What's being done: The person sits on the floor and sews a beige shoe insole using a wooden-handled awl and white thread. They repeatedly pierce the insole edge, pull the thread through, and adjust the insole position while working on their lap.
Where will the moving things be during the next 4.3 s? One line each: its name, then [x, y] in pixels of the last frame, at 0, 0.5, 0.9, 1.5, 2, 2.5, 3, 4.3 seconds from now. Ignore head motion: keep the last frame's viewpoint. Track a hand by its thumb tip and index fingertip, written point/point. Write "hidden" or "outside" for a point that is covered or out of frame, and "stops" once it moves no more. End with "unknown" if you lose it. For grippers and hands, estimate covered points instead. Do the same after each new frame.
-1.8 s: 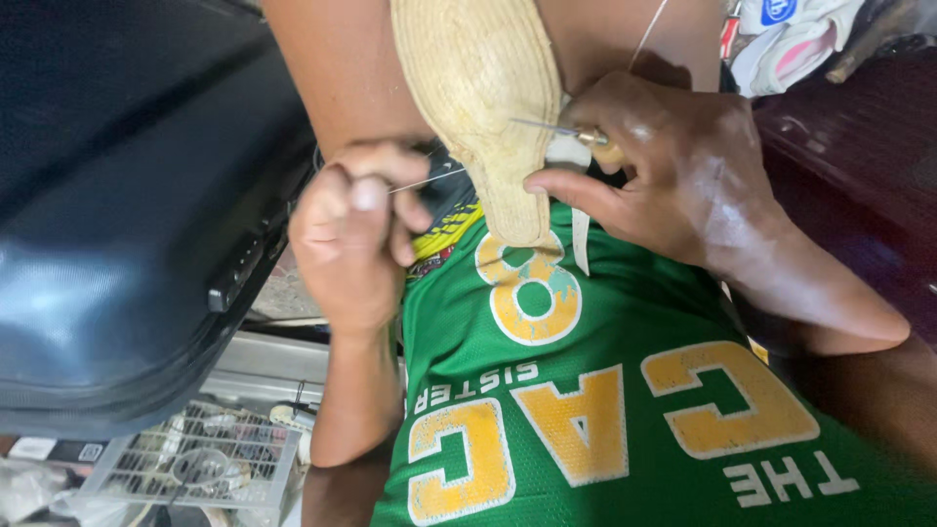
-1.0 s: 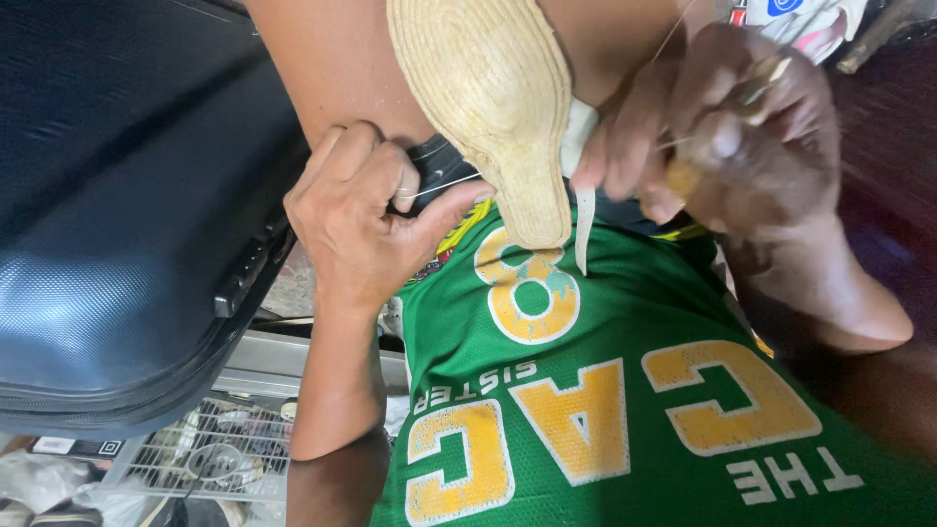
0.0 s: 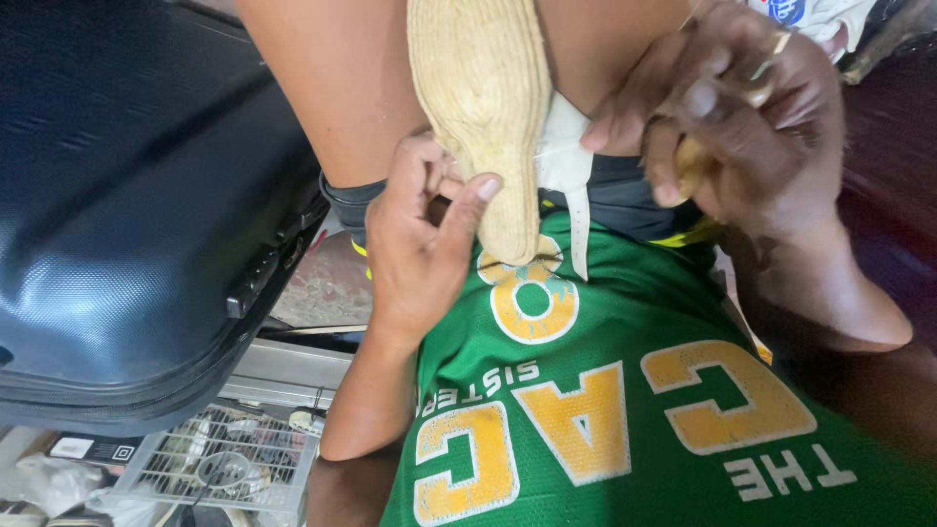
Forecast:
beige shoe sole with white upper and strap: [490, 110] [390, 68] outside outside outside outside outside outside
wooden-handled awl: [720, 124] [872, 69] outside outside outside [564, 142] [708, 51] [608, 136]
white thread: [622, 102] [651, 19] [652, 22] [652, 27] [722, 15] [869, 54] [532, 60] [823, 20]
left hand: [491, 180]/[464, 154] [344, 102]/[356, 64] outside [139, 61]/[146, 14] [276, 59]/outside [309, 59]/[362, 0] [328, 50]/[386, 7] [393, 92]/outside
right hand: [702, 79]/[686, 110] outside/[804, 9] outside outside [892, 26]/outside [476, 149]/[499, 92] [551, 74]/[578, 73] [602, 142]/[576, 56]

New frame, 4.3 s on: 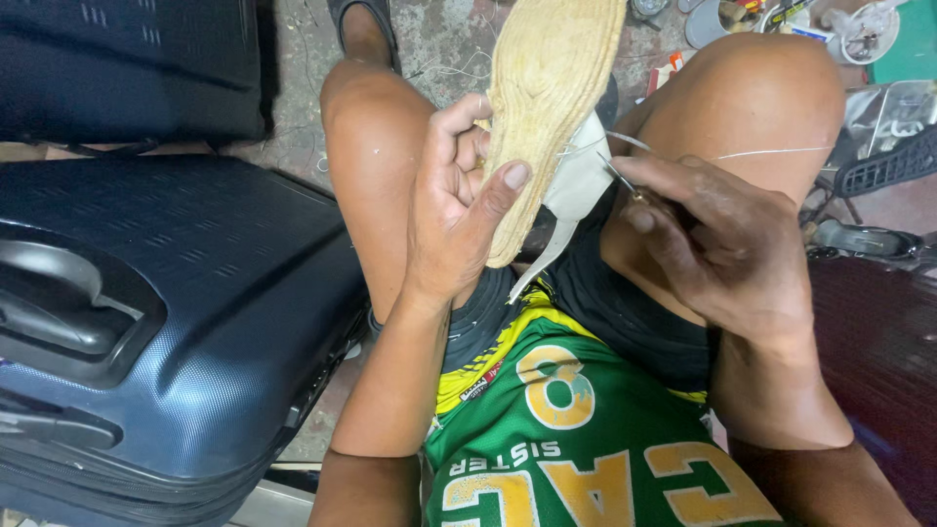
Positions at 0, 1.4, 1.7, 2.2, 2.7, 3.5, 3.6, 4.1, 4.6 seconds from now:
beige shoe sole with white upper and strap: [545, 110] [539, 121] [548, 118] [568, 126] [614, 175] [561, 316] [557, 309] [552, 307] [549, 311]
wooden-handled awl: [638, 199] [600, 196] [595, 187] hidden hidden hidden hidden hidden [602, 335]
white thread: [732, 154] [723, 152] [731, 151] [740, 146] [718, 145] [531, 340] [528, 333] [526, 332] [528, 340]
left hand: [523, 171]/[493, 109] [512, 174]/[491, 112] [522, 181]/[490, 117] [540, 194]/[505, 125] [558, 228]/[543, 201] [562, 354]/[539, 328] [557, 351]/[540, 317] [559, 353]/[548, 307] [545, 359]/[555, 328]
right hand: [633, 206]/[626, 158] [596, 219]/[581, 172] [605, 222]/[590, 179] [621, 224]/[597, 174] [656, 267]/[633, 225] [652, 355]/[607, 322] [651, 348]/[607, 319] [621, 347]/[589, 321] [619, 344]/[602, 323]

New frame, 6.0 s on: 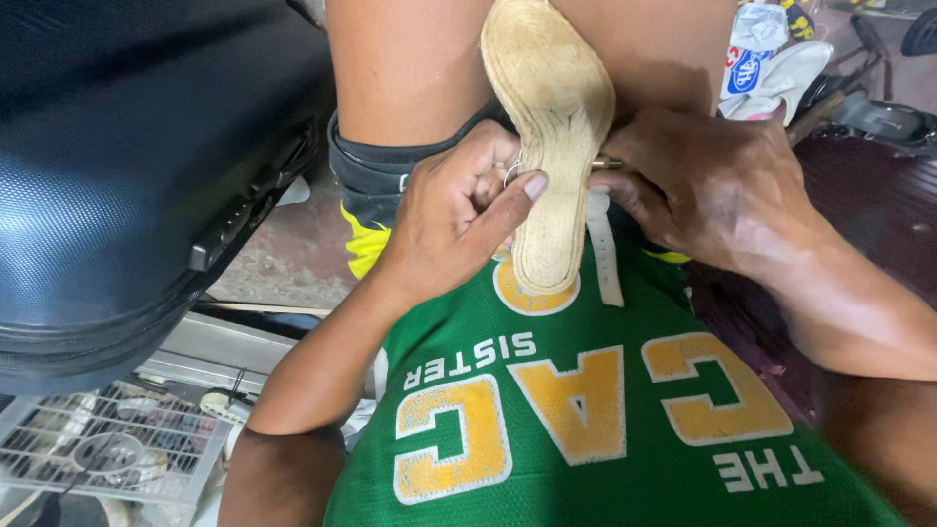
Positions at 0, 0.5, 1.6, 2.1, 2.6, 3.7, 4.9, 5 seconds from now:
beige shoe sole with white upper and strap: [556, 139] [552, 151] [544, 150] [524, 148] [501, 112] [506, 127] [525, 133] [526, 136]
wooden-handled awl: [612, 162] [655, 164] [778, 163] [714, 166] [651, 169] [694, 164] [590, 177] [587, 179]
white thread: [511, 173] [507, 183] [499, 184] hidden hidden [716, 88] [477, 164] [479, 167]
left hand: [536, 183]/[520, 175] [533, 194]/[520, 182] [524, 197]/[511, 188] [490, 185]/[512, 154] [474, 180]/[483, 140] [479, 166]/[498, 113] [525, 191]/[509, 132] [527, 196]/[509, 132]
right hand: [595, 180]/[624, 155] [611, 194]/[668, 160] [605, 198]/[610, 173] [681, 166]/[672, 180] [565, 210]/[597, 139] [682, 148]/[657, 124] [620, 190]/[596, 167] [614, 192]/[593, 169]

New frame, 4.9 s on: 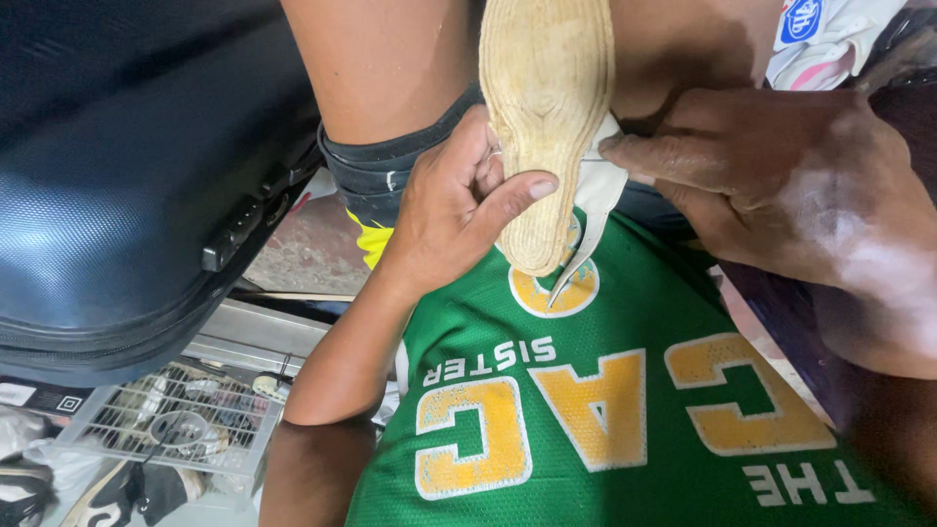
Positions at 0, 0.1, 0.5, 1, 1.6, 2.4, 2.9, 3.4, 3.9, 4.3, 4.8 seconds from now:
beige shoe sole with white upper and strap: [546, 117] [547, 120] [550, 136] [543, 131] [545, 124] [548, 134] [550, 132] [551, 134] [538, 122] [560, 113] [560, 118]
wooden-handled awl: [615, 162] [612, 164] hidden hidden hidden hidden [623, 178] [659, 164] [602, 135] [679, 131] [678, 149]
white thread: [496, 152] [498, 155] [504, 172] [499, 168] [496, 170] [498, 182] [500, 187] [499, 189] [483, 165] [506, 157] [506, 168]
left hand: [547, 179]/[529, 116] [550, 184]/[529, 116] [552, 196]/[530, 134] [554, 191]/[530, 116] [557, 189]/[532, 120] [530, 195]/[532, 148] [540, 197]/[543, 159] [541, 197]/[553, 154] [524, 170]/[538, 122] [523, 175]/[509, 139] [533, 188]/[505, 157]
right hand: [649, 175]/[621, 152] [642, 177]/[618, 153] [665, 201]/[606, 164] [654, 191]/[586, 154] [648, 190]/[584, 150] [666, 197]/[613, 157] [652, 200]/[617, 171] [644, 203]/[659, 140] [618, 161]/[627, 123] [689, 141]/[670, 114] [663, 165]/[658, 133]

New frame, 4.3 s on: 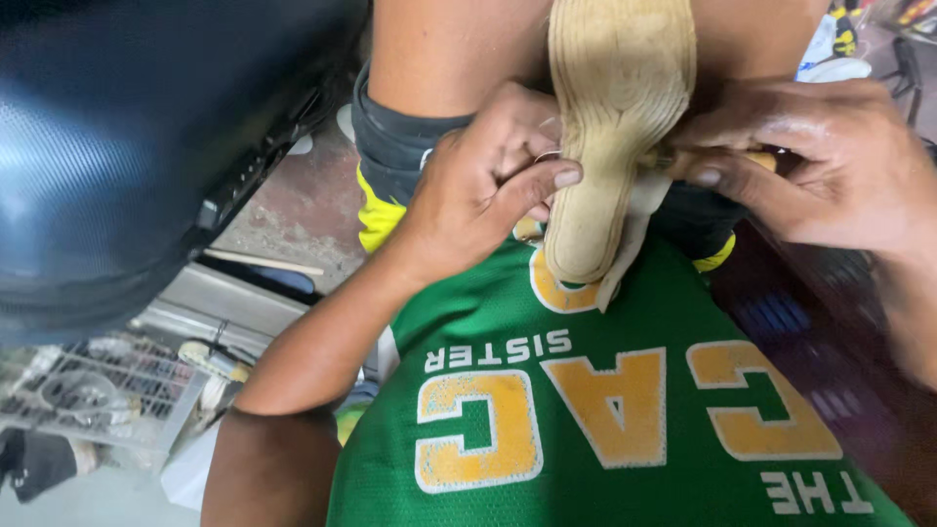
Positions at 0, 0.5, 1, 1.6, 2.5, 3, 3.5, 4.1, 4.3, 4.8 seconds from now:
beige shoe sole with white upper and strap: [611, 120] [613, 125] [600, 133] [600, 124] [590, 133] [593, 138] [596, 141] [600, 136] [596, 137] [596, 130]
wooden-handled awl: [703, 160] [706, 176] [693, 180] [696, 167] [643, 163] [646, 169] [649, 171] [686, 175] [684, 168] [644, 163]
white thread: [546, 152] [547, 163] [535, 165] [532, 157] [533, 157] [538, 159] [539, 159] [520, 155] [526, 159] [530, 154]
left hand: [561, 173]/[552, 135] [570, 188]/[549, 152] [569, 183]/[542, 166] [544, 182]/[539, 141] [537, 179]/[529, 145] [530, 181]/[527, 149] [526, 182]/[530, 148] [543, 176]/[532, 145] [540, 182]/[533, 141] [537, 174]/[531, 143]
right hand: [709, 170]/[699, 143] [688, 189]/[692, 158] [666, 192]/[669, 157] [681, 183]/[684, 156] [666, 174]/[672, 146] [669, 184]/[673, 157] [670, 187]/[675, 155] [663, 203]/[672, 157] [663, 197]/[668, 151] [660, 188]/[667, 151]

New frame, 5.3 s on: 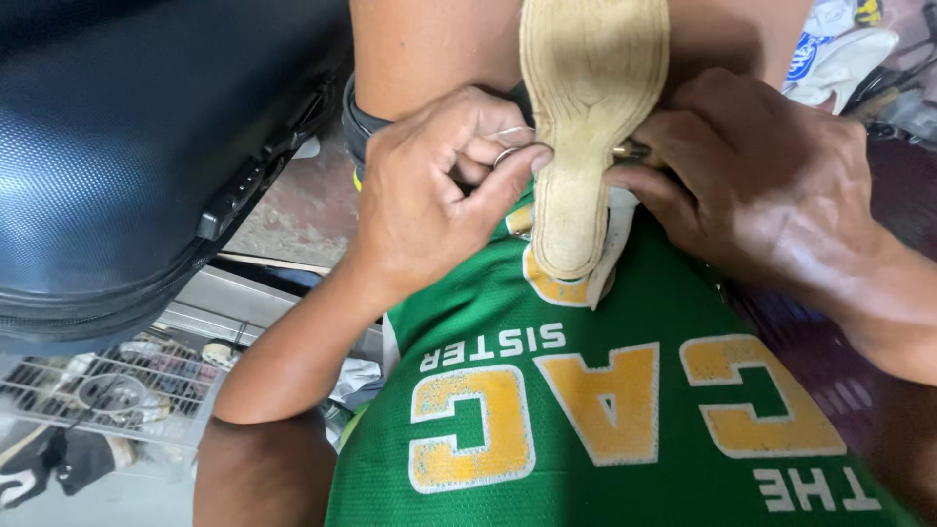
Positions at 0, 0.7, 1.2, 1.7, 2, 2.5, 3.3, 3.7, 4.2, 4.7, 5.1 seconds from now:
beige shoe sole with white upper and strap: [586, 117] [591, 112] [600, 78] [620, 98] [644, 88] [619, 73] [585, 92] [612, 130] [611, 128] [581, 142] [567, 139]
wooden-handled awl: [634, 151] [665, 137] [668, 126] [726, 131] [745, 134] [882, 157] hidden hidden hidden [747, 155] [660, 155]
white thread: [511, 143] [532, 150] [536, 117] [649, 124] [718, 129] [808, 17] [697, 94] [880, 66] [889, 132] [879, 142] [812, 127]
left hand: [539, 153]/[519, 134] [565, 158]/[543, 129] [570, 135]/[544, 87] [585, 146]/[566, 113] [590, 132]/[582, 86] [579, 118]/[564, 72] [556, 124]/[543, 93] [551, 153]/[553, 131] [527, 172]/[503, 173] [487, 143]/[432, 192] [488, 180]/[441, 224]
right hand: [614, 180]/[651, 131] [624, 172]/[684, 123] [644, 141]/[666, 100] [637, 139]/[720, 140] [694, 145]/[754, 134] [653, 117]/[687, 113] [692, 155]/[692, 147] [664, 162]/[702, 102] [664, 177]/[675, 180] [660, 171]/[669, 185] [600, 180]/[629, 170]

